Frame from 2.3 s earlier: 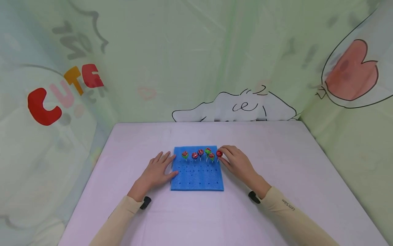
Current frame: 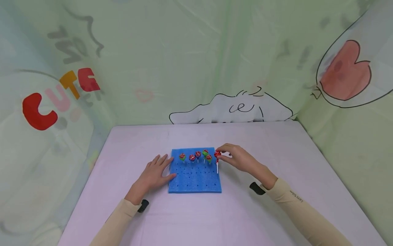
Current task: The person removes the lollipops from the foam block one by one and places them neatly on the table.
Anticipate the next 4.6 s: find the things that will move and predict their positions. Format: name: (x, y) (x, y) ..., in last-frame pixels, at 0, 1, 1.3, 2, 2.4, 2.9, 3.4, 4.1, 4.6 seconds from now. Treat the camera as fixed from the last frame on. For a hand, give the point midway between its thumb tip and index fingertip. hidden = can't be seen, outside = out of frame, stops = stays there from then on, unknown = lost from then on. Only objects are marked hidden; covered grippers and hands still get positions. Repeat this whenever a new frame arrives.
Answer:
red lollipop: (217, 156) (229, 157) (229, 158) (230, 160) (230, 160) (229, 161) (229, 161) (230, 164) hidden
right hand: (226, 155) (237, 157) (238, 157) (238, 160) (238, 160) (238, 160) (237, 158) (231, 156) (225, 159)

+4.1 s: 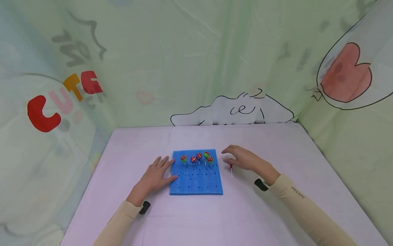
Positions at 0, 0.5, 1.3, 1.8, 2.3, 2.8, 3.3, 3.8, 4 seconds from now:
right hand: (232, 158) (226, 161) (220, 161) (220, 161) (220, 161) (220, 158) stops

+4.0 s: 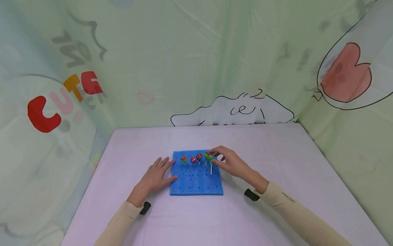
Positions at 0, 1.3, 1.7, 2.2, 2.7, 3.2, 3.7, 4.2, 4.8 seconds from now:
green lollipop: (210, 159) (217, 160) (221, 159) (229, 159) (234, 160) (237, 161) stops
right hand: (219, 157) (226, 159) (230, 158) (238, 158) (243, 159) (246, 160) stops

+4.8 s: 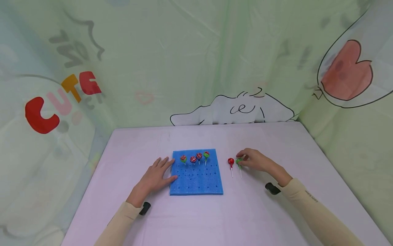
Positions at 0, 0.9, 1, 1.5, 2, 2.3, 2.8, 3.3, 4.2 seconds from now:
right hand: (246, 160) (236, 155) (234, 154) (226, 153) (219, 155) (216, 155) stops

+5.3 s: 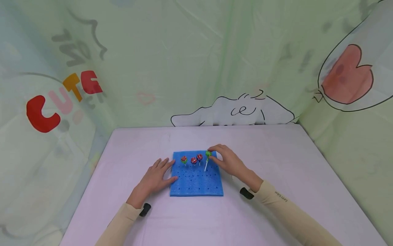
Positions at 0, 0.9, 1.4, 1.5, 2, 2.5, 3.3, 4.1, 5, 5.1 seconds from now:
green lollipop: (208, 155) (216, 160) (225, 161) (227, 161) (235, 160) (243, 161) (247, 164) (246, 164) hidden hidden
right hand: (218, 155) (225, 159) (235, 160) (236, 160) (245, 159) (253, 161) (255, 162) (253, 162) (242, 157) (239, 157)

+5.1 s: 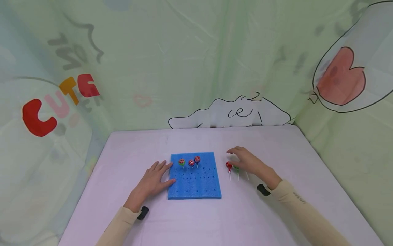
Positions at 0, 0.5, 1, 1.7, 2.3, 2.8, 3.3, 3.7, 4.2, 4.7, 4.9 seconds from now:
purple lollipop: (197, 160) (197, 160) (197, 160) (197, 160) (197, 159) (198, 157) (199, 159) (199, 163) (203, 163) (212, 162) (216, 161)
right hand: (236, 158) (224, 160) (213, 160) (206, 160) (206, 160) (207, 158) (208, 159) (208, 162) (212, 162) (221, 161) (225, 160)

